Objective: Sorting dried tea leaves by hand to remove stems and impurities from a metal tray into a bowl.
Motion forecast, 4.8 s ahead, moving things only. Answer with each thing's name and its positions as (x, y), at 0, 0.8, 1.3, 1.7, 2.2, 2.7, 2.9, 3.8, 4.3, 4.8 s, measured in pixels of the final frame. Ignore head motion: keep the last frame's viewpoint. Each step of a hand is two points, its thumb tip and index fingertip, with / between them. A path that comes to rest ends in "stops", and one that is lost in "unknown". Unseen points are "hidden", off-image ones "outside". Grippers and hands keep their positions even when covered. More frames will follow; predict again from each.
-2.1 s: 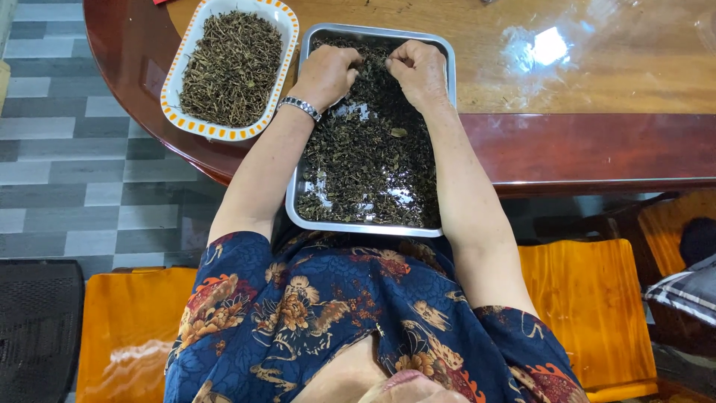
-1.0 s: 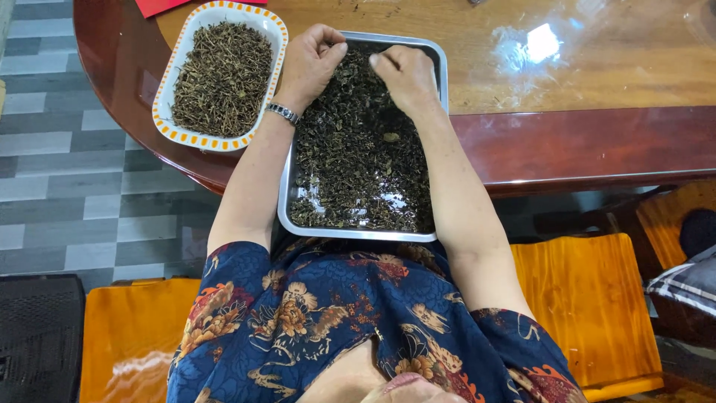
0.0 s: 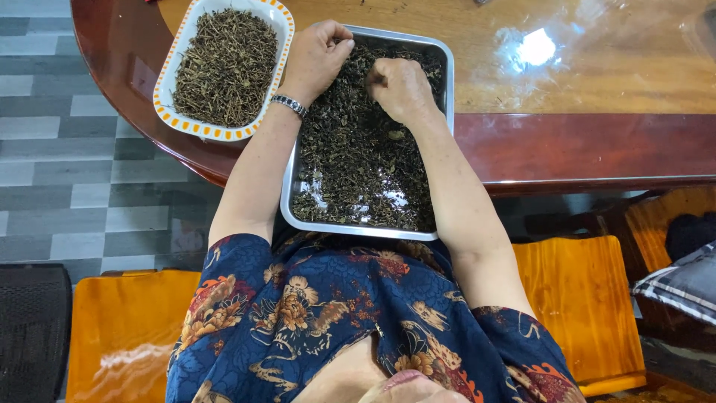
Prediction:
small dried tea sprig: hidden (387, 65) (377, 65) (369, 62) hidden hidden hidden hidden hidden hidden
left hand: (350, 43)/(350, 44) (366, 71)/(367, 68) (376, 70)/(373, 69) (367, 64)/(364, 65) (369, 89)/(371, 88) (380, 84)/(375, 76) (377, 76)/(377, 75) (362, 61)/(364, 54) (385, 65)/(390, 53) (383, 56)/(378, 53)
right hand: (373, 87)/(370, 87) (390, 67)/(385, 72) (376, 67)/(376, 74) (373, 93)/(377, 86) (392, 69)/(393, 74) (384, 74)/(381, 77) (387, 72)/(383, 73) (395, 95)/(383, 87) (386, 61)/(394, 66) (384, 46)/(398, 63)

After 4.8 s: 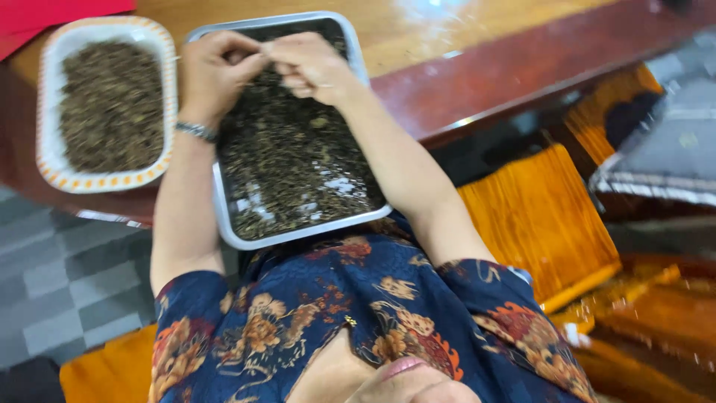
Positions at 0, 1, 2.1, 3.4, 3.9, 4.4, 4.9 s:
left hand: (268, 55)/(261, 54) (231, 39)/(222, 47) (230, 36)/(221, 51) (242, 39)/(241, 46) (253, 54)/(249, 57) (255, 57)/(251, 57) (259, 64)/(257, 64)
right hand: (261, 46)/(284, 59) (289, 106)/(302, 95) (260, 117)/(252, 86) (279, 83)/(278, 88) (296, 49)/(303, 63) (294, 69)/(295, 68) (286, 62)/(279, 63)

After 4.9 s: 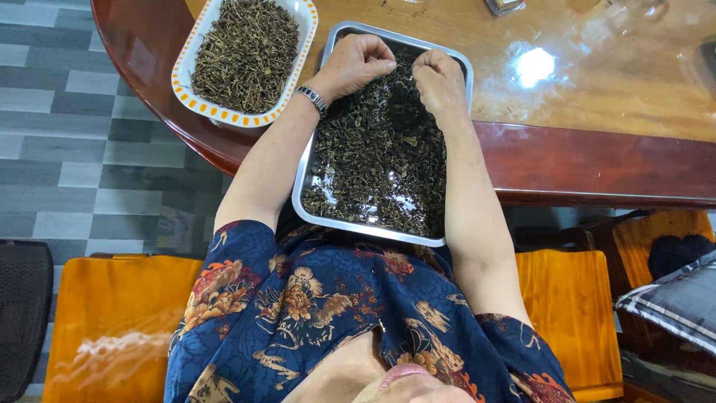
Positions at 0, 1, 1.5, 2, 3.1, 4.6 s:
left hand: (395, 67)/(393, 66) (371, 85)/(372, 90) (380, 76)/(379, 79) (399, 98)/(399, 96) (399, 73)/(388, 83) (396, 57)/(383, 77)
right hand: (420, 74)/(414, 73) (428, 62)/(421, 66) (425, 101)/(428, 117) (423, 89)/(408, 87) (418, 82)/(416, 72) (388, 100)/(398, 90)

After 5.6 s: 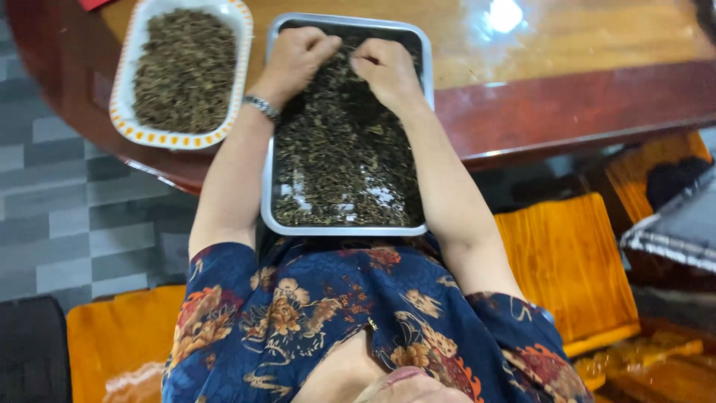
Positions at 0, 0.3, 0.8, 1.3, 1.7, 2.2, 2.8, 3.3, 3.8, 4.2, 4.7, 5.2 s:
left hand: (339, 40)/(330, 57) (348, 43)/(345, 49) (349, 44)/(346, 50) (344, 34)/(343, 41) (345, 51)/(342, 54) (343, 55)/(342, 57) (353, 68)/(342, 69) (345, 104)/(337, 97) (341, 99)/(333, 94) (347, 87)/(335, 86) (344, 61)/(332, 64) (343, 61)/(334, 63)
right hand: (353, 63)/(352, 65) (340, 98)/(350, 63) (364, 109)/(356, 90) (374, 26)/(367, 23) (365, 54)/(362, 51) (348, 103)/(356, 99) (376, 47)/(371, 60) (366, 60)/(360, 64) (343, 115)/(351, 110) (344, 81)/(348, 92) (347, 45)/(357, 64) (347, 38)/(362, 59)

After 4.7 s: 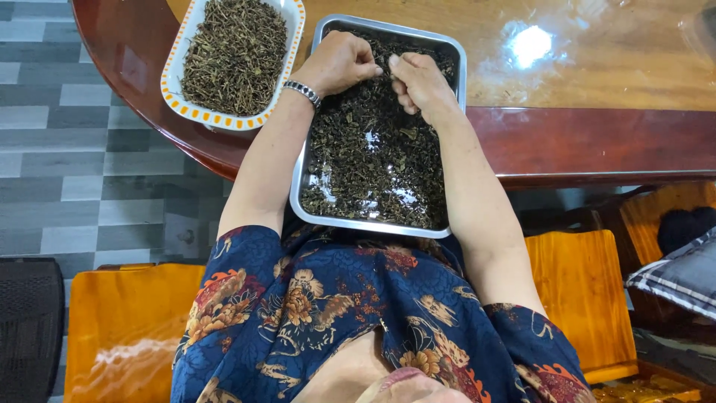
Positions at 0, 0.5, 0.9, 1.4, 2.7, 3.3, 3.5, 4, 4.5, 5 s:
left hand: (381, 71)/(369, 73) (380, 72)/(372, 72) (380, 74)/(374, 75) (378, 75)/(373, 74) (391, 71)/(393, 68) (382, 44)/(368, 56) (379, 33)/(360, 54) (370, 39)/(364, 46) (373, 39)/(376, 49) (366, 53)/(380, 50)
right hand: (389, 57)/(396, 76) (390, 50)/(402, 71) (408, 44)/(408, 59) (371, 135)/(371, 120) (389, 69)/(397, 75) (398, 52)/(399, 66) (405, 53)/(404, 64) (385, 108)/(400, 112) (378, 118)/(400, 124) (390, 69)/(385, 87)

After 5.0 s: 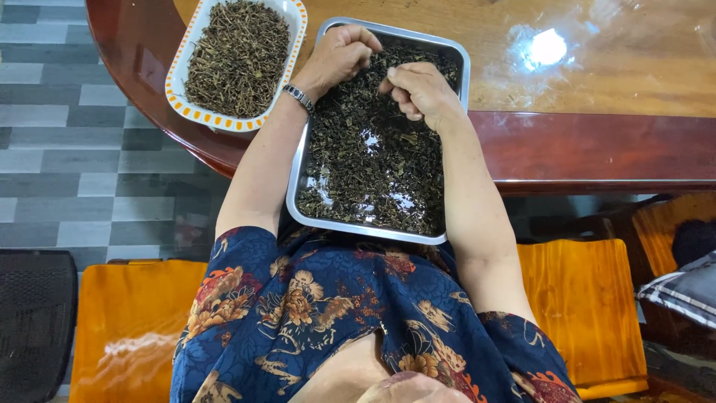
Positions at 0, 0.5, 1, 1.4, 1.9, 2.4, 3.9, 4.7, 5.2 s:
left hand: (365, 56)/(378, 53) (388, 71)/(392, 68) (385, 64)/(385, 66) (381, 63)/(383, 64) (386, 82)/(387, 82) (388, 105)/(376, 104) (382, 73)/(380, 76) (381, 48)/(373, 55) (379, 51)/(372, 58)
right hand: (388, 72)/(383, 90) (387, 60)/(392, 89) (399, 77)/(394, 74) (392, 108)/(392, 105) (395, 110)/(393, 110) (408, 72)/(407, 80) (392, 84)/(393, 83) (390, 77)/(400, 79) (393, 72)/(402, 74)

